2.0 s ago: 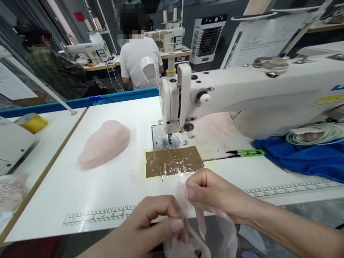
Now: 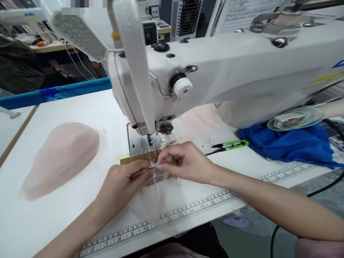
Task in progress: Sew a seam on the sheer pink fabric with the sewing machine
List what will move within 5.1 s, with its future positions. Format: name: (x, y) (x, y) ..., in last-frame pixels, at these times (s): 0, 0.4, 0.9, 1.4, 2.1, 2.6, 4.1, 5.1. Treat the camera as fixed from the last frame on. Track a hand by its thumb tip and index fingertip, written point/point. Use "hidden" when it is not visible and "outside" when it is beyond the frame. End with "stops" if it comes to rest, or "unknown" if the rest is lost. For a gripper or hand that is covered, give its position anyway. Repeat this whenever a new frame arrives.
sheer pink fabric piece: (156, 193) (158, 194) (159, 195) (158, 198) (155, 205) (159, 204) (161, 171) (161, 169)
left hand: (153, 170)/(153, 172) (151, 168)/(152, 170) (150, 168)/(154, 169) (153, 170)/(155, 167) (152, 176)/(153, 175) (153, 175)/(154, 173) (151, 161)/(156, 149) (150, 158)/(154, 146)
right hand: (157, 167)/(160, 168) (156, 167)/(154, 163) (159, 169)/(155, 167) (159, 171)/(158, 172) (161, 176)/(158, 180) (167, 177)/(163, 179) (159, 150)/(159, 146) (160, 147)/(158, 143)

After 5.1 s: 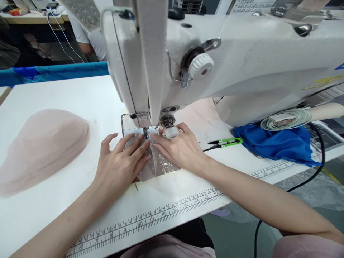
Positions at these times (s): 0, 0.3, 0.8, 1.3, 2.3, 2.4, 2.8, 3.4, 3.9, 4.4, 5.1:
sheer pink fabric piece: (157, 165) (155, 159) (153, 158) (153, 146) (153, 153) (153, 153) (152, 148) (152, 150) (150, 147) (151, 151) (150, 147)
left hand: (146, 153)/(150, 140) (146, 160)/(147, 147) (143, 160)/(139, 164) (148, 149)/(144, 159) (142, 168)/(155, 158) (143, 168)/(157, 157) (143, 160)/(153, 149) (146, 167)/(153, 156) (146, 150)/(150, 146) (146, 163)/(153, 155) (142, 154)/(152, 145)
right hand: (156, 142)/(155, 137) (159, 152)/(157, 149) (161, 163)/(168, 162) (164, 142)/(157, 142) (164, 157)/(160, 163) (164, 157)/(160, 163) (161, 150)/(158, 155) (159, 153)/(157, 157) (157, 145)/(151, 145) (159, 155)/(157, 158) (157, 146)/(154, 149)

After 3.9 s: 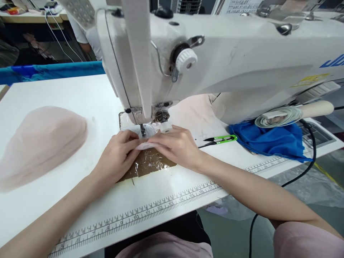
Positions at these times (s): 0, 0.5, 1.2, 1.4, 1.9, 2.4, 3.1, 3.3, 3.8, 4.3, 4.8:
sheer pink fabric piece: (146, 143) (147, 147) (146, 144) (146, 141) (146, 143) (145, 141) (144, 137) (142, 140) (141, 153) (149, 152) (150, 152)
left hand: (141, 146)/(146, 143) (141, 159)/(149, 151) (138, 151)/(148, 142) (139, 148)/(146, 138) (141, 157)/(151, 146) (141, 152)/(147, 142) (141, 151)/(143, 134) (144, 156)/(138, 153) (134, 150)/(140, 142) (144, 156)/(146, 140) (146, 156)/(147, 139)
right hand: (152, 141)/(147, 142) (155, 151)/(153, 154) (153, 143)/(150, 146) (151, 140)/(149, 142) (152, 145)/(147, 145) (151, 140)/(148, 142) (154, 137)/(148, 139) (160, 137)/(148, 138) (153, 150)/(144, 152) (153, 142)/(149, 137) (152, 142)/(148, 136)

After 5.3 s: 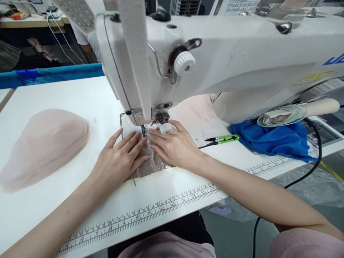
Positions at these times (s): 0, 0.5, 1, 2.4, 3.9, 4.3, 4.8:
sheer pink fabric piece: (150, 154) (149, 152) (147, 153) (147, 146) (146, 138) (143, 138) (143, 159)
left hand: (147, 155)/(147, 138) (142, 166)/(148, 160) (141, 163)/(149, 148) (139, 159)/(149, 149) (143, 151)/(143, 136) (139, 146)/(136, 132) (137, 161)/(132, 152)
right hand: (153, 143)/(148, 135) (151, 163)/(155, 153) (153, 155)/(154, 159) (153, 150)/(148, 152) (158, 139)/(148, 139) (159, 141)/(150, 141) (163, 146)/(154, 160)

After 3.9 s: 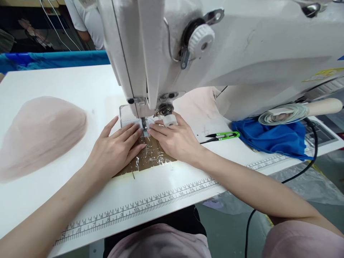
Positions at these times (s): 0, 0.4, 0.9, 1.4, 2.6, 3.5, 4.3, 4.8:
sheer pink fabric piece: (145, 130) (142, 130) (142, 151) (142, 153) (155, 180) (151, 183) (153, 175) (155, 164)
left hand: (143, 144)/(142, 128) (138, 139)/(135, 124) (136, 153)/(131, 144) (132, 140)/(127, 141) (146, 157)/(142, 156) (141, 152)/(143, 153) (142, 150)/(142, 147) (145, 151)/(152, 146)
right hand: (158, 132)/(148, 132) (159, 134)/(149, 134) (164, 139)/(153, 153) (166, 130)/(155, 133) (149, 149)/(153, 151) (150, 153)/(147, 151) (152, 142)/(151, 147) (154, 137)/(149, 138)

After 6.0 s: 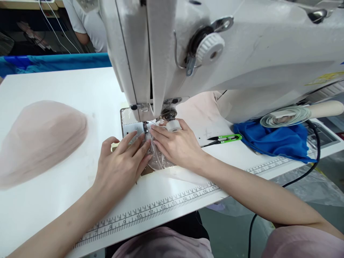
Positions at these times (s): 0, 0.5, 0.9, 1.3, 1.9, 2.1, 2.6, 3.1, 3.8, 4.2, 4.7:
sheer pink fabric piece: (157, 156) (156, 155) (153, 150) (153, 139) (156, 136) (156, 138) (154, 140) (152, 148) (152, 147) (152, 140) (153, 144)
left hand: (146, 153)/(152, 141) (147, 152)/(151, 140) (143, 155)/(153, 142) (148, 136)/(150, 141) (147, 138)/(150, 141) (146, 137)/(152, 137) (150, 140)/(152, 149) (144, 159)/(154, 151) (142, 155)/(151, 147) (140, 146)/(150, 137) (142, 154)/(153, 145)
right hand: (156, 139)/(151, 133) (157, 140)/(152, 135) (166, 151)/(166, 158) (166, 139)/(158, 141) (164, 133)/(157, 132) (164, 132)/(157, 131) (160, 135)/(156, 137) (165, 145)/(164, 153) (164, 147)/(158, 152) (162, 139)/(155, 142) (157, 144)/(152, 141)

